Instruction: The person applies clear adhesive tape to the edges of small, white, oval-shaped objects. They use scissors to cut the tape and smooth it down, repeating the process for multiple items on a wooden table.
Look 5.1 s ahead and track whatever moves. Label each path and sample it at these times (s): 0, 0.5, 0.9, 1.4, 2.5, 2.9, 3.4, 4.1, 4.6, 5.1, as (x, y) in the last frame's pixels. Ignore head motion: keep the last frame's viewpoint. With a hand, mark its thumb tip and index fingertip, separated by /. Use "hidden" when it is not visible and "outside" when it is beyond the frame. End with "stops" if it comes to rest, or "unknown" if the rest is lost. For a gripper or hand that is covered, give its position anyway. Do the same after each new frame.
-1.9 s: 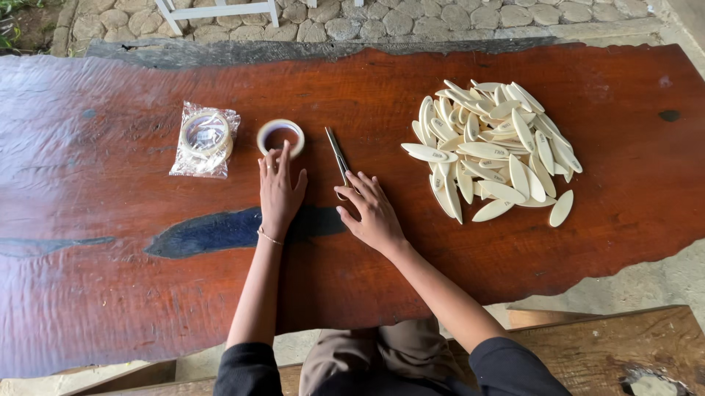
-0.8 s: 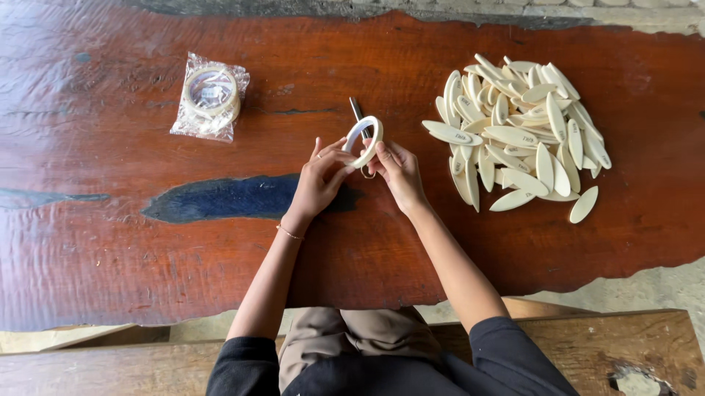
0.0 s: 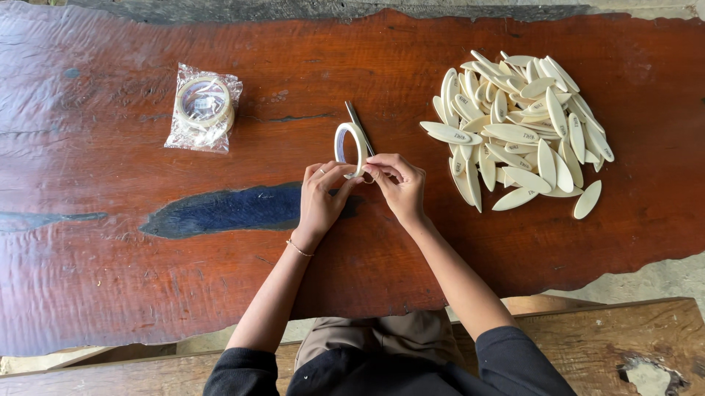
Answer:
roll of cream adhesive tape: (350, 151) (349, 148) (345, 150) (349, 150) (344, 157) (351, 158) (356, 157) (367, 144) (367, 141) (407, 152)
left hand: (363, 180)/(357, 174) (359, 177)/(358, 172) (358, 176)/(355, 171) (359, 177)/(362, 173) (345, 167)/(345, 162) (317, 150)/(314, 147) (335, 161)/(324, 149) (334, 147)/(333, 145) (330, 139)/(330, 139) (342, 149)/(340, 151)
right hand: (365, 166)/(368, 160) (360, 169)/(363, 166) (365, 165)/(366, 160) (375, 160)/(374, 162) (341, 188)/(348, 156) (344, 186)/(349, 178) (348, 185)/(349, 175) (361, 170)/(358, 159) (365, 171)/(359, 159) (389, 171)/(398, 164)

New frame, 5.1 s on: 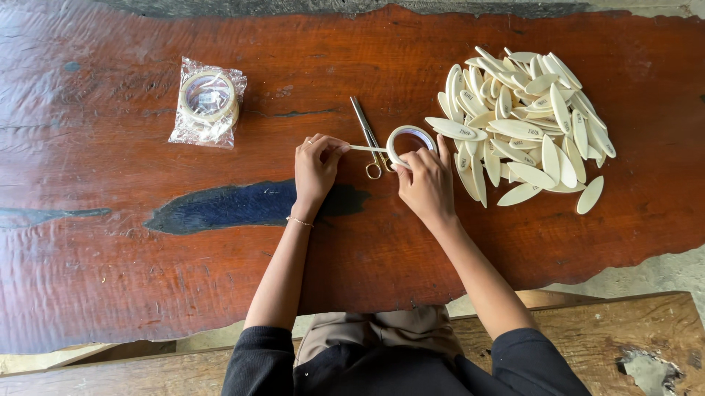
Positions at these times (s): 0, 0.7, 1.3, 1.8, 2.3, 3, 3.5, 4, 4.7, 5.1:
roll of cream adhesive tape: (412, 148) (431, 175) (440, 202) (467, 214) stops
flat cream oval piece: (466, 178) (466, 178) (466, 178) (466, 178) (468, 178) (354, 145) (345, 157) (343, 157) (365, 171) (370, 174)
left hand: (347, 146)/(345, 148) (350, 150)/(343, 151) (353, 156)/(348, 156) (357, 161)/(351, 160) (352, 165)/(350, 162) (345, 157)/(345, 163) (334, 145)/(331, 170) (332, 144)/(332, 170) (357, 160)/(366, 145) (365, 168)/(374, 155)
right hand: (393, 167)/(403, 161) (416, 191)/(426, 188) (419, 219)/(430, 216) (441, 211)/(454, 216) (479, 184)/(486, 171) (360, 146)/(367, 137) (355, 162)/(357, 145) (361, 181)/(358, 158) (369, 157)/(369, 159) (365, 160)/(366, 162)

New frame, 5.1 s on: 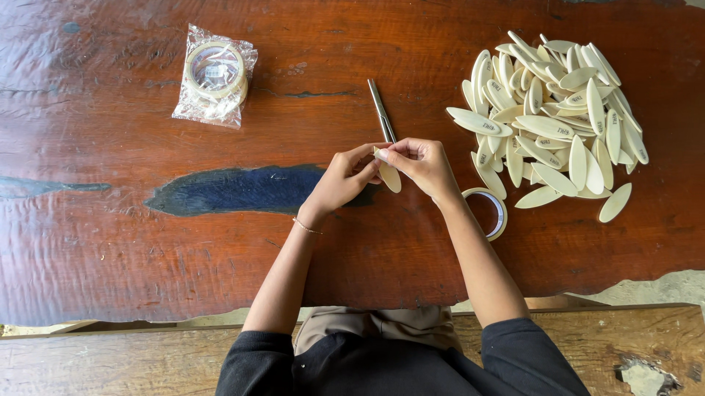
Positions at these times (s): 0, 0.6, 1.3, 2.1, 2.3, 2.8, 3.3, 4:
flat cream oval piece: (387, 169) (388, 171) (388, 170) (389, 172) (391, 172) (389, 170) (388, 167) (383, 153)
left hand: (380, 160)/(390, 146) (381, 160)/(392, 153) (382, 160)/(391, 157) (383, 162)/(393, 154) (383, 164)/(391, 149) (382, 161)/(393, 145) (380, 153)/(392, 144) (376, 146)/(388, 140)

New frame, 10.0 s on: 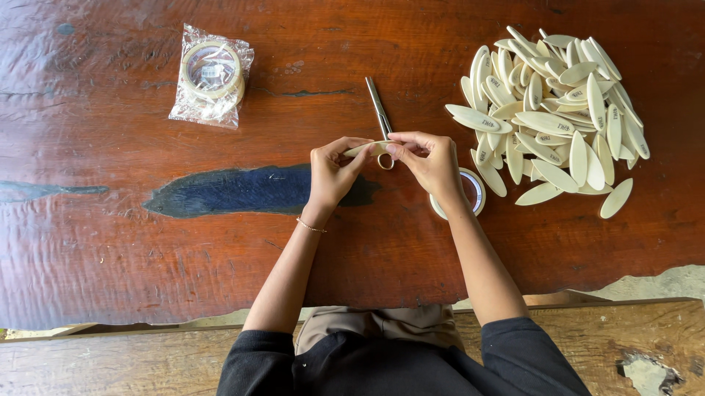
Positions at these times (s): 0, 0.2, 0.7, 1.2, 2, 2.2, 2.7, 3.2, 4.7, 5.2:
right hand: (388, 145)/(386, 136) (389, 144)/(388, 138) (387, 145)/(388, 140) (380, 154)/(375, 146) (383, 149)/(380, 145) (382, 150)/(379, 147) (385, 150)/(381, 145) (386, 148)/(384, 151) (383, 151)/(383, 144) (385, 150)/(381, 144)

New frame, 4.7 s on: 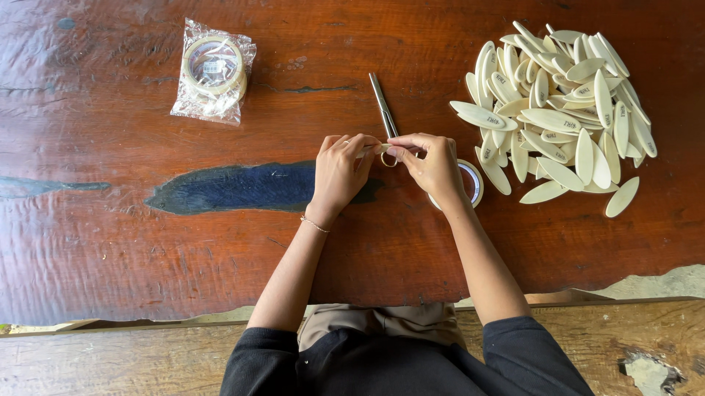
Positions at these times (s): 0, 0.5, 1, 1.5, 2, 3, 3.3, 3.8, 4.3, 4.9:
flat cream oval piece: (371, 150) (371, 150) (372, 151) (369, 155) (373, 149) (370, 140) (381, 136) stops
left hand: (378, 149)/(376, 147) (378, 148)/(376, 147) (381, 148)/(378, 147) (379, 151)/(377, 150) (376, 146)/(374, 139) (368, 141)/(365, 113) (356, 138)/(363, 107) (360, 135)/(362, 121) (358, 134)/(361, 124) (363, 141)/(356, 132)
right hand: (388, 148)/(387, 141) (389, 147)/(385, 141) (389, 147)/(387, 142) (382, 153)/(383, 144) (392, 142)/(393, 139) (398, 136)/(401, 130) (403, 133)/(406, 128) stops

